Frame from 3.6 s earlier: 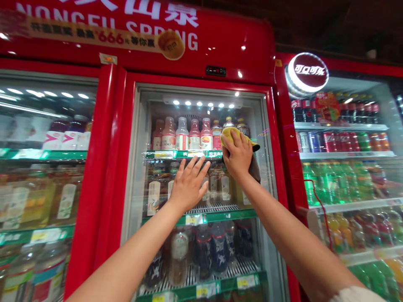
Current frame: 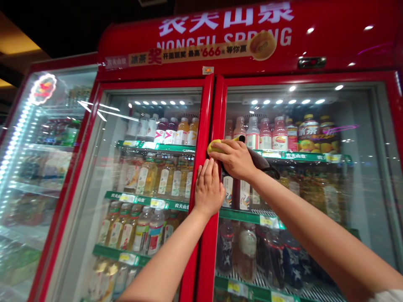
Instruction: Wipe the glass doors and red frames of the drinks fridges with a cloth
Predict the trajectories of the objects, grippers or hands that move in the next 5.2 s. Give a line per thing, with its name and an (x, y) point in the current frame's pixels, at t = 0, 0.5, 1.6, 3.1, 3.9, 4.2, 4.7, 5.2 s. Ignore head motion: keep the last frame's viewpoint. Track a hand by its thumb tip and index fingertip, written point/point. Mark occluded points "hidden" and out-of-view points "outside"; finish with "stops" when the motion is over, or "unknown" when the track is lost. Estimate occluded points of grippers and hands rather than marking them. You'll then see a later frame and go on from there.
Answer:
yellow and dark grey cleaning cloth: (237, 156) (235, 136) (246, 148) (335, 145) (381, 152) (388, 137) (394, 137) (395, 128)
left hand: (219, 182)/(217, 161) (219, 182)/(217, 161) (221, 174)/(222, 154) (277, 162)/(282, 143) (314, 170)/(319, 149) (332, 167)/(338, 146) (356, 164)/(361, 144) (358, 159)/(374, 140)
right hand: (218, 159)/(208, 155) (218, 139)/(208, 135) (225, 153)/(220, 142) (307, 147)/(299, 133) (352, 149)/(348, 132) (360, 139)/(354, 123) (385, 139)/(374, 123) (387, 126)/(391, 110)

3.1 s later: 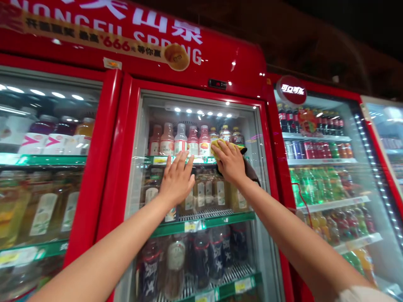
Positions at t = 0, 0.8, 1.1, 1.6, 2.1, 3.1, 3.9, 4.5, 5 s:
yellow and dark grey cleaning cloth: (233, 156) (258, 160) (261, 149) (264, 149) (266, 143) (262, 137) (253, 148) (241, 146) (221, 147)
left hand: (192, 174)/(195, 157) (222, 178)/(223, 160) (234, 174)/(236, 157) (248, 169)/(249, 154) (248, 166)/(254, 151) (236, 158)/(237, 146) (212, 163)/(214, 149) (191, 168)/(195, 155) (169, 175)/(176, 160)
right hand: (217, 159)/(211, 147) (245, 158)/(243, 146) (249, 151)/(246, 139) (261, 150)/(256, 139) (262, 142)/(263, 131) (251, 134)/(249, 124) (238, 150)/(232, 141) (226, 145)/(220, 141) (202, 148)/(194, 142)

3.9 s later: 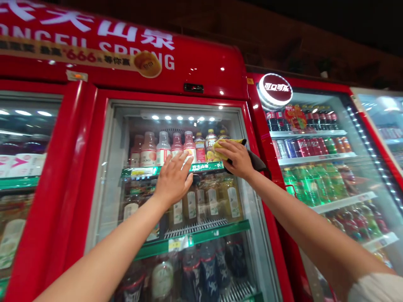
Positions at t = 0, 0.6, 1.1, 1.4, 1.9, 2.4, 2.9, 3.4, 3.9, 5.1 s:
yellow and dark grey cleaning cloth: (237, 153) (222, 152) (200, 155) (176, 147) (166, 149) (149, 152) (131, 150) (120, 178) (114, 141) (194, 161)
left hand: (191, 173)/(194, 158) (166, 181)/(172, 166) (140, 191)/(149, 174) (127, 198)/(137, 179) (111, 209)/(123, 188) (99, 211)/(113, 189) (94, 221)/(106, 196) (75, 234)/(76, 204) (78, 235)/(77, 205) (152, 200)/(155, 178)
right hand: (221, 156)/(214, 147) (206, 151)/(200, 148) (179, 157)/(171, 152) (155, 145)/(150, 135) (142, 147)/(140, 137) (126, 147)/(118, 136) (99, 151)/(90, 145) (96, 181)/(82, 174) (84, 136)/(75, 132) (174, 164)/(172, 152)

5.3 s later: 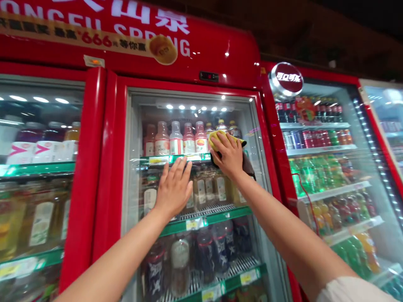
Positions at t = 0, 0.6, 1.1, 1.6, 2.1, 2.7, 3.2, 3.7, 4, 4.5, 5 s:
yellow and dark grey cleaning cloth: (229, 148) (274, 184) (280, 202) (285, 217) (318, 275) (343, 267) (334, 271) (340, 271) outside outside hidden
red-framed glass Coca-Cola fridge door: (331, 195) (331, 195) (331, 195) (331, 195) (331, 195) (331, 195) (331, 195) (331, 195) (337, 193) (400, 218) outside
left hand: (191, 182)/(192, 163) (243, 196)/(247, 176) (264, 227)/(267, 205) (270, 241)/(272, 218) (285, 258)/(292, 236) (305, 219)/(298, 214) (300, 206)/(301, 214) (306, 208)/(310, 218) (344, 224)/(351, 237) outside unknown
right hand: (211, 150)/(210, 140) (264, 185)/(261, 173) (274, 206)/(273, 190) (283, 223)/(277, 204) (319, 278)/(308, 254) (325, 247)/(314, 233) (313, 242)/(306, 236) (321, 245)/(312, 237) (365, 264)/(350, 255) outside unknown

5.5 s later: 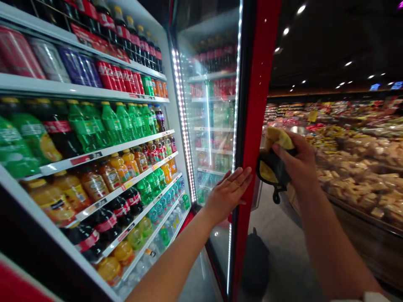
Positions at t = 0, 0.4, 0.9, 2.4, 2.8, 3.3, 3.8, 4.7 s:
yellow and dark grey cleaning cloth: (275, 156) (285, 153) (286, 104) (242, 17) outside outside outside outside
red-framed glass Coca-Cola fridge door: (217, 147) (219, 141) (223, 127) (228, 91) (230, 89) (230, 89) (238, 88) (237, 89)
left hand: (244, 202)/(253, 175) (250, 185)/(252, 157) (258, 181)/(257, 154) (220, 61)/(220, 42) (216, 64)/(218, 46) (219, 65)/(220, 47) (223, 62)/(223, 42) (229, 62)/(229, 44)
right hand: (270, 147)/(274, 135) (278, 141)/(281, 131) (283, 95)/(290, 84) (238, 35)/(235, 15) (238, 1)/outside (241, 10)/outside (261, 23)/(259, 6) (258, 2)/outside

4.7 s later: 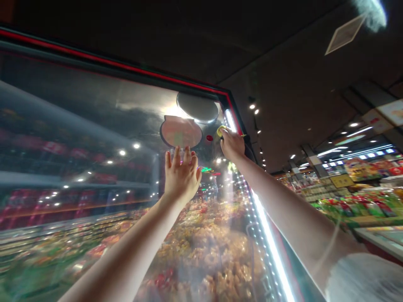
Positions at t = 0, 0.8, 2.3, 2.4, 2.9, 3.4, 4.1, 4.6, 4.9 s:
yellow and dark grey cleaning cloth: (227, 137) (220, 150) (191, 152) (193, 148) (177, 150) (170, 151) (135, 156) (121, 158) (130, 160)
red-framed glass Coca-Cola fridge door: (142, 208) (126, 217) (95, 249) (90, 252) (87, 264) (80, 269) (41, 295) (59, 288) (74, 290)
left hand: (200, 167)/(198, 152) (191, 176)/(194, 159) (164, 203)/(172, 179) (164, 203)/(171, 180) (143, 212)/(155, 188) (77, 218)/(90, 187) (84, 221)/(91, 190) (88, 220)/(98, 192) (47, 244)/(62, 206)
right hand: (220, 140)/(216, 131) (212, 148)/(205, 142) (182, 151)/(175, 146) (180, 143)/(175, 138) (163, 145)/(155, 140) (157, 146)/(149, 139) (118, 153)/(110, 145) (105, 156)/(94, 150) (113, 155)/(105, 147)

